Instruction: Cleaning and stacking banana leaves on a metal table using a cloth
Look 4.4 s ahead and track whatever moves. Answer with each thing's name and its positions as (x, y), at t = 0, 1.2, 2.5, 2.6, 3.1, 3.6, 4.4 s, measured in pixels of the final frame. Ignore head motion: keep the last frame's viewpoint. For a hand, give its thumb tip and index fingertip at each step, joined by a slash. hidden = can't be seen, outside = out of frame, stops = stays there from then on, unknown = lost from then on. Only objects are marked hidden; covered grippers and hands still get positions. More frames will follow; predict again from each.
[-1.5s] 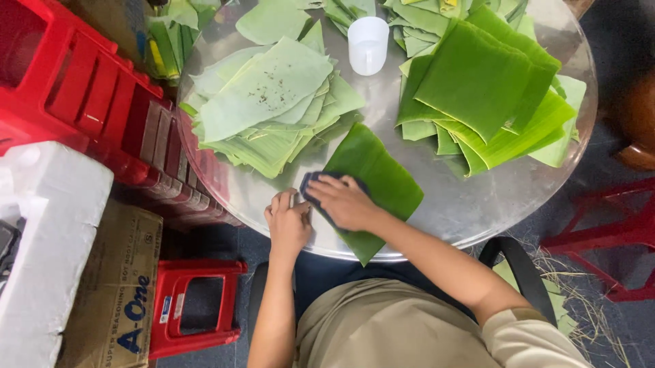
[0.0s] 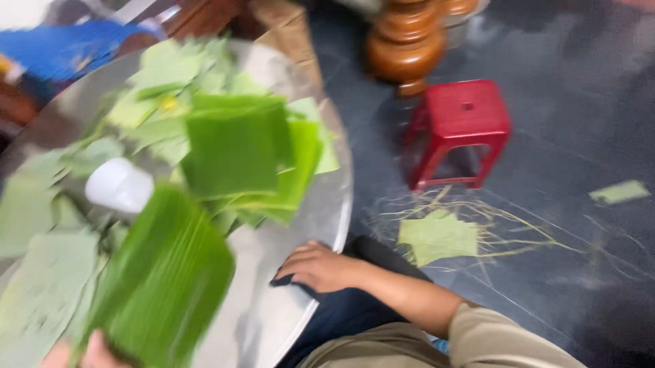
pale banana leaf with dark specks: (43, 294) (20, 321) (135, 303) (153, 303) (189, 291) (182, 293) (177, 302)
dark blue cloth: (292, 278) (273, 287) stops
right hand: (289, 278)/(278, 276) (275, 296)/(268, 282) (277, 294)/(270, 280) (276, 294)/(269, 280) (276, 295)/(268, 282) (277, 293)/(269, 279) (274, 289)/(267, 281)

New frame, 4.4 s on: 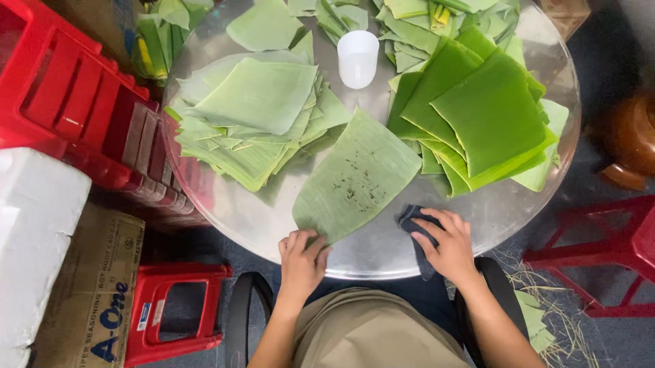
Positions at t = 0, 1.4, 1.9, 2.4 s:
pale banana leaf with dark specks: (356, 179) (338, 183) stops
dark blue cloth: (419, 233) (419, 224) (375, 238) (396, 246)
left hand: (329, 249)/(325, 243) (325, 249)/(323, 244) (354, 244)/(347, 223) (390, 244)/(386, 238)
right hand: (415, 234)/(413, 223) (453, 203)/(399, 201) (395, 217)/(364, 211) (393, 244)/(390, 223)

